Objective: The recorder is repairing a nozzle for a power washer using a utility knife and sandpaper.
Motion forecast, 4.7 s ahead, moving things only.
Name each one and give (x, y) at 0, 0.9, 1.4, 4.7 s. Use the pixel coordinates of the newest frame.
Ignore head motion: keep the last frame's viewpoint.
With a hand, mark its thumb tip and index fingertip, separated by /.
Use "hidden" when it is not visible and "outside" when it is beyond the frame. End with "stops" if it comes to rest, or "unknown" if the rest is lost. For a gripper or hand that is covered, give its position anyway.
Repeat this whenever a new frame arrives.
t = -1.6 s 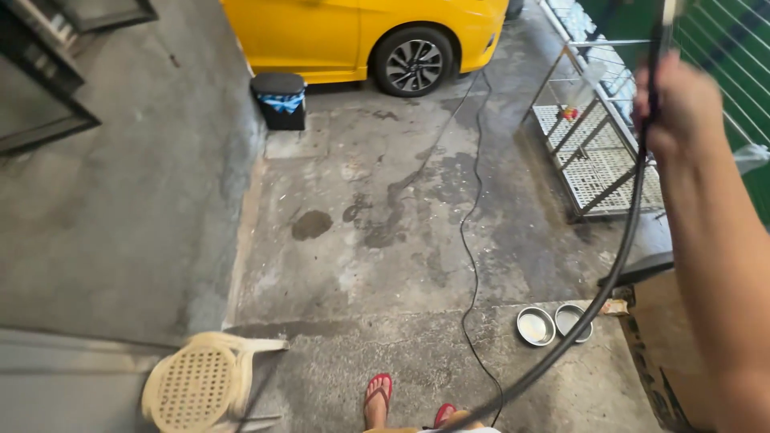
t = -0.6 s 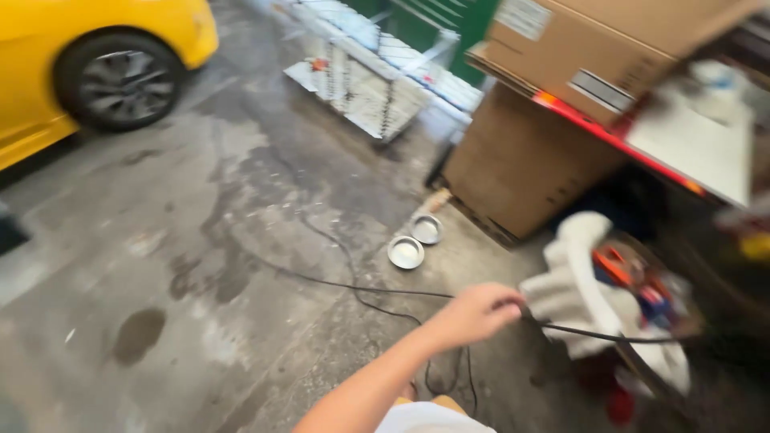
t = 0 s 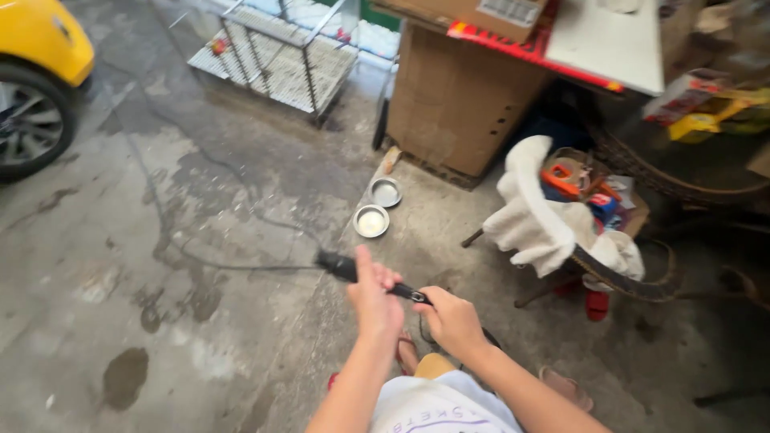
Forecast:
black power washer nozzle with hose: (343, 267) (314, 254) (349, 196) (569, 259)
left hand: (357, 252)/(368, 268) (327, 236)/(342, 247) (387, 212)/(392, 205) (584, 274)/(586, 289)
right hand: (417, 307)/(420, 295) (414, 291)/(417, 283) (442, 248)/(438, 242) (542, 266)/(538, 265)

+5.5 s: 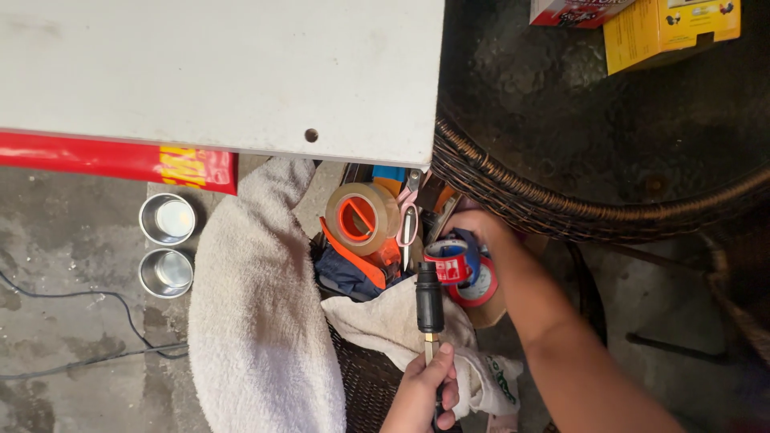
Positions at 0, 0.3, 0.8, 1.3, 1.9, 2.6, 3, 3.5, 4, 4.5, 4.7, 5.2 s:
black power washer nozzle with hose: (430, 303) (420, 309) (255, 359) outside outside outside outside outside outside outside outside outside
left hand: (448, 344)/(449, 371) (437, 354)/(441, 378) (271, 412)/(304, 425) outside outside outside outside outside outside outside outside outside
right hand: (443, 232)/(441, 229) (454, 215)/(452, 214) (481, 277)/(479, 263) outside outside outside outside outside outside outside outside outside

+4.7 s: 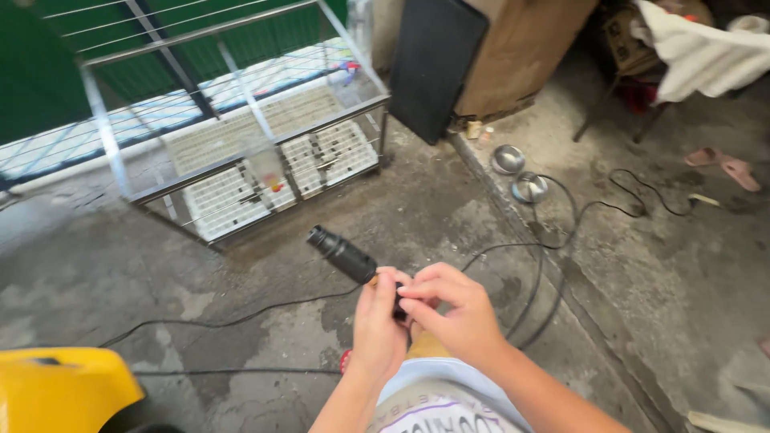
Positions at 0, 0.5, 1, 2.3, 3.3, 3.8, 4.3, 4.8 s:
black power washer nozzle with hose: (345, 256) (350, 251) (351, 238) (364, 240) (548, 194) (636, 170) (657, 125) (759, 95)
small black valve handle: (399, 292) (401, 296) (440, 263) (413, 272) (565, 236) hidden hidden hidden
left hand: (380, 276)/(392, 277) (377, 278)/(399, 282) (385, 274)/(396, 261) (404, 302)/(395, 247) (567, 224)/(567, 230) (644, 205)/(643, 203) (649, 152)/(643, 157) (756, 120)/(741, 119)
right hand: (409, 307)/(405, 297) (404, 315)/(402, 284) (459, 259)/(433, 257) (423, 283)/(413, 256) (548, 331)/(534, 349) (605, 281)/(594, 290) (682, 272)/(678, 271) outside

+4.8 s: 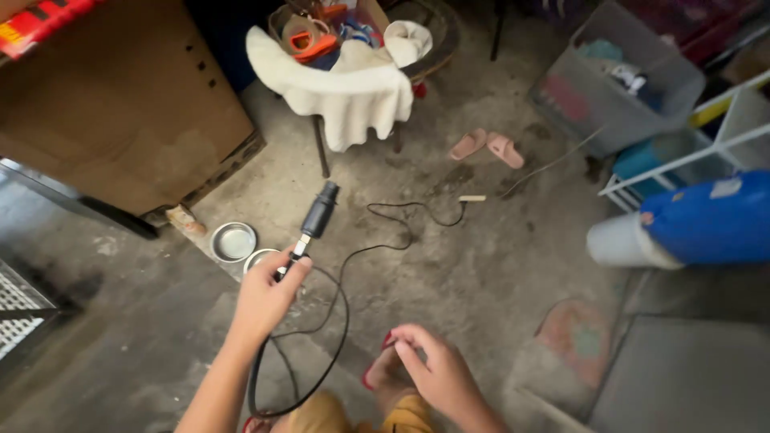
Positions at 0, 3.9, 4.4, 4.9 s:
black power washer nozzle with hose: (319, 213) (431, 56) (417, 107) (405, 150)
left hand: (310, 262)/(309, 251) (448, 72)/(439, 74) unknown
right hand: (404, 339)/(402, 326) (369, 63)/(363, 67) (362, 76)/(365, 75) (376, 71)/(376, 69)

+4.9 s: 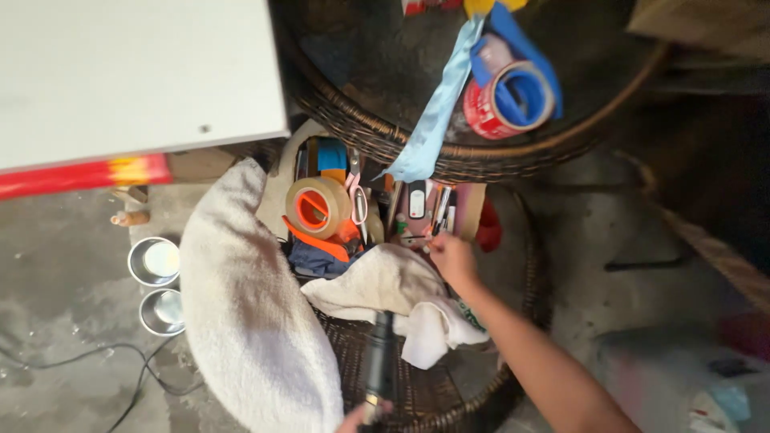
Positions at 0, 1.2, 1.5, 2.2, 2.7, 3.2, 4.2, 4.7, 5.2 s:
black power washer nozzle with hose: (379, 355) hidden hidden hidden hidden hidden outside outside outside
left hand: (355, 413)/(358, 395) outside unknown

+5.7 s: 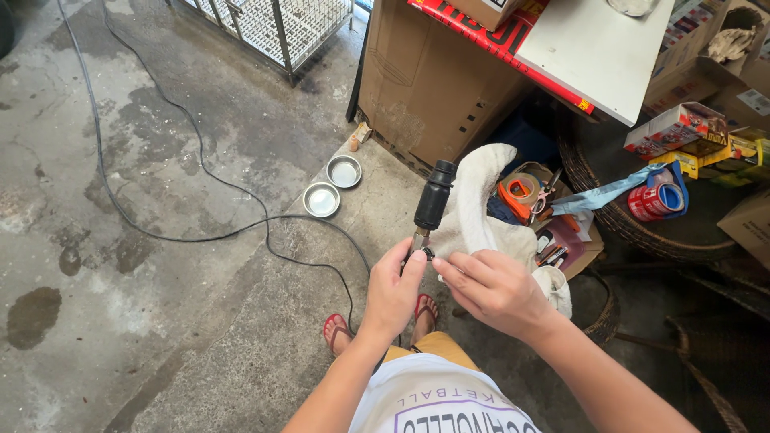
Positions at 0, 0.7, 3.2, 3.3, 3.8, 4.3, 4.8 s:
black power washer nozzle with hose: (433, 197) (434, 196) (341, 266) (370, 244) (414, 182) (382, 171) (384, 172)
small black valve handle: (427, 253) (429, 250) hidden hidden (407, 245) (390, 239) (393, 242)
flat dark scraper blade with brown grip: hidden hidden (559, 263) (540, 272) (497, 256) (474, 255) (469, 260)
left hand: (421, 254)/(425, 244) (425, 255)/(422, 238) (359, 307)/(355, 297) (378, 292)/(375, 283) (392, 236)/(418, 239) (372, 236)/(396, 233) (380, 240)/(397, 236)
right hand: (452, 283)/(437, 261) (441, 307)/(433, 263) (537, 269)/(560, 259) (545, 284)/(567, 274) (520, 279)/(533, 227) (485, 278)/(524, 234) (480, 285)/(519, 240)

